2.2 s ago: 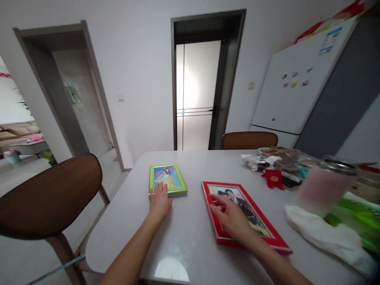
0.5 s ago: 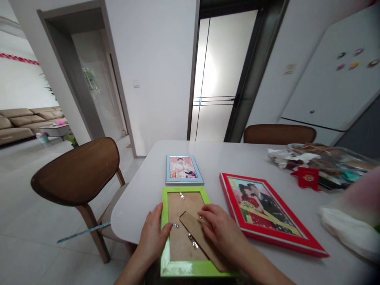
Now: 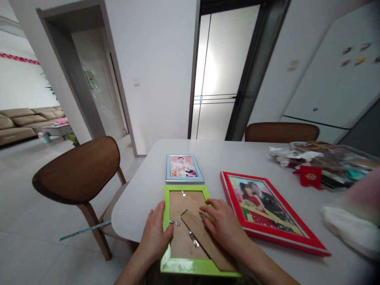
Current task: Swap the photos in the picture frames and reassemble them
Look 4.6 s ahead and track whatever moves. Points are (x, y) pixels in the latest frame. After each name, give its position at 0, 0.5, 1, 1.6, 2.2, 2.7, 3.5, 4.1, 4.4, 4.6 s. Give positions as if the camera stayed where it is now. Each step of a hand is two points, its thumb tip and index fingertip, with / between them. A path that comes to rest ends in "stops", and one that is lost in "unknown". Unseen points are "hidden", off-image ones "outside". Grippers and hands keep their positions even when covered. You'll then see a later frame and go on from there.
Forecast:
larger brown backing board with stand: (191, 224) (191, 223) (192, 224) (193, 223) (181, 215) (138, 217) stops
photo of woman in gown with white backing sheet: hidden hidden hidden hidden hidden (186, 223) (190, 219) (155, 218) (162, 211) (179, 210)
left hand: (169, 225)/(164, 202) (168, 226)/(165, 204) (170, 225)/(167, 202) (170, 224)/(167, 202) (170, 212)/(166, 201) (130, 212)/(132, 206) (213, 258)/(190, 213) (141, 212)/(134, 194) (145, 208)/(137, 193) (159, 207)/(150, 192)
right hand: (204, 215)/(199, 214) (174, 219)/(174, 221) (188, 196)/(185, 194) (199, 233)/(195, 217) (197, 227)/(191, 211) (214, 220)/(210, 201) (211, 211)/(204, 196) (214, 214)/(213, 196) (206, 221)/(204, 206) (196, 213)/(179, 210)

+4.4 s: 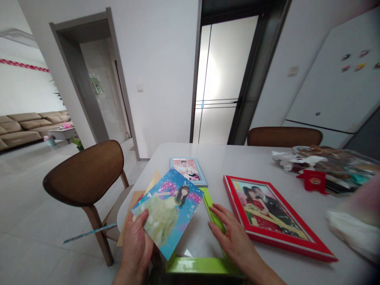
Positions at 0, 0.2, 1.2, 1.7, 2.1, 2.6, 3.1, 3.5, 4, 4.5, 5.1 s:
larger brown backing board with stand: (135, 215) (135, 215) (135, 215) (135, 215) (135, 215) (135, 215) (135, 215) (135, 215) (147, 212) (185, 219) (197, 214)
photo of woman in gown with white backing sheet: (167, 212) (185, 212) (201, 238) (200, 236) (195, 234) (200, 223) (195, 219) (193, 219) (196, 219) (196, 219) hidden
left hand: (151, 208)/(144, 194) (165, 208)/(157, 193) (190, 222)/(195, 219) (186, 217)/(195, 216) unknown
right hand: (211, 223)/(208, 209) (201, 214)/(184, 212) (205, 199)/(197, 198) (215, 194)/(201, 197) (210, 207)/(204, 207) (203, 196)/(202, 189) (198, 200)/(200, 184) (202, 220)/(199, 208) (144, 248)/(149, 226) (209, 245)/(199, 227) (209, 246)/(201, 228)

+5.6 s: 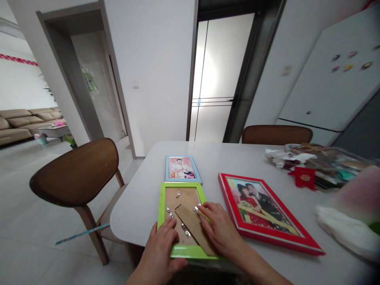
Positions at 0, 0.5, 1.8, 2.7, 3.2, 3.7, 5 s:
green picture frame: (186, 217) (184, 218) (183, 217) (185, 217) (188, 208) (242, 190) (242, 180)
larger brown backing board with stand: (186, 216) (186, 217) (184, 215) (186, 216) (187, 207) hidden hidden
photo of woman in gown with white backing sheet: hidden hidden hidden hidden hidden (240, 190) (242, 179)
left hand: (184, 267)/(180, 247) (181, 266)/(178, 249) (183, 260)/(178, 250) (179, 265)/(179, 250) (182, 250)/(182, 239) (234, 217)/(205, 187) (197, 198)/(192, 185)
right hand: (202, 217)/(194, 210) (203, 214)/(196, 210) (174, 217)/(165, 217) (178, 186)/(179, 187) (214, 202)/(209, 204) (264, 195)/(251, 190) (277, 192)/(278, 185)

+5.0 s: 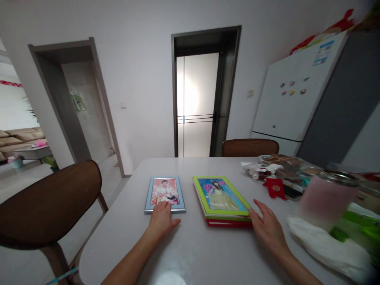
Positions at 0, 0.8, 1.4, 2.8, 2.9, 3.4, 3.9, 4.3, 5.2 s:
light blue picture frame: (165, 193) (156, 231) (162, 247) (163, 247) (163, 247) (165, 247) (165, 247) (166, 249) (179, 245)
smaller brown backing board with stand: hidden (158, 227) (165, 244) (166, 244) (165, 245) (167, 245) (167, 242) (143, 238) (116, 249)
pink portrait photo with beige paper insert: (165, 192) hidden hidden hidden hidden hidden hidden (170, 231) (176, 241)
left hand: (178, 222)/(173, 208) (140, 249)/(132, 227) outside/(147, 269) outside outside outside outside/(154, 255) (124, 245)/(122, 231) (150, 254)/(146, 232)
right hand: (250, 208)/(252, 200) (171, 248)/(168, 228) (173, 276)/(162, 258) (146, 242)/(147, 242) (149, 240)/(148, 241) (164, 218)/(162, 214) (172, 252)/(168, 237) (167, 242)/(166, 224) (190, 232)/(195, 208)

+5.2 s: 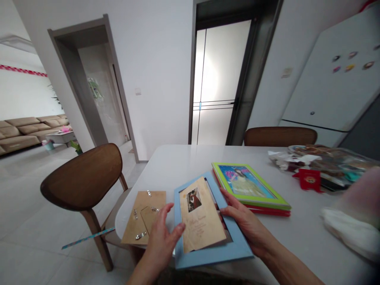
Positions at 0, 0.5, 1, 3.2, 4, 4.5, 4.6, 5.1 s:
pink portrait photo with beige paper insert: (202, 215) (166, 213) (169, 219) (197, 216) (204, 217) (203, 220) stops
left hand: (179, 223)/(173, 205) (152, 223)/(150, 211) (164, 245)/(165, 225) (186, 226)/(179, 212) (192, 254)/(196, 235) (191, 253)/(199, 239) (192, 256)/(200, 244) (181, 255)/(188, 235)
right hand: (220, 209)/(221, 189) (225, 218)/(224, 202) (220, 220)/(215, 207) (244, 224)/(239, 205) (217, 210)/(208, 196) (214, 213)/(212, 207) (214, 215)/(213, 210) (207, 215)/(202, 205)

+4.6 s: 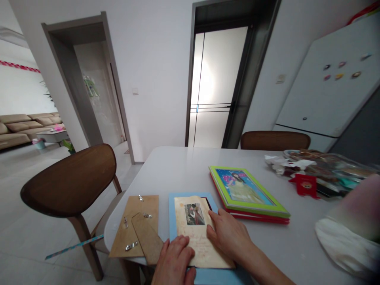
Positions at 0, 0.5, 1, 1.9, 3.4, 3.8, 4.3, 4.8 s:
smaller brown backing board with stand: (137, 226) (137, 226) (139, 225) (197, 229) (199, 230) stops
left hand: (187, 272)/(197, 258) (176, 273)/(183, 248) (124, 259)/(129, 238) (192, 265)/(190, 246) outside/(192, 269) outside/(189, 269) outside/(190, 270) outside/(189, 274)
right hand: (211, 224)/(210, 218) (204, 224)/(199, 213) (200, 230)/(195, 219) (220, 255)/(210, 237) (217, 224)/(211, 225) (206, 268)/(194, 259) outside/(198, 271) (181, 233)/(180, 240)

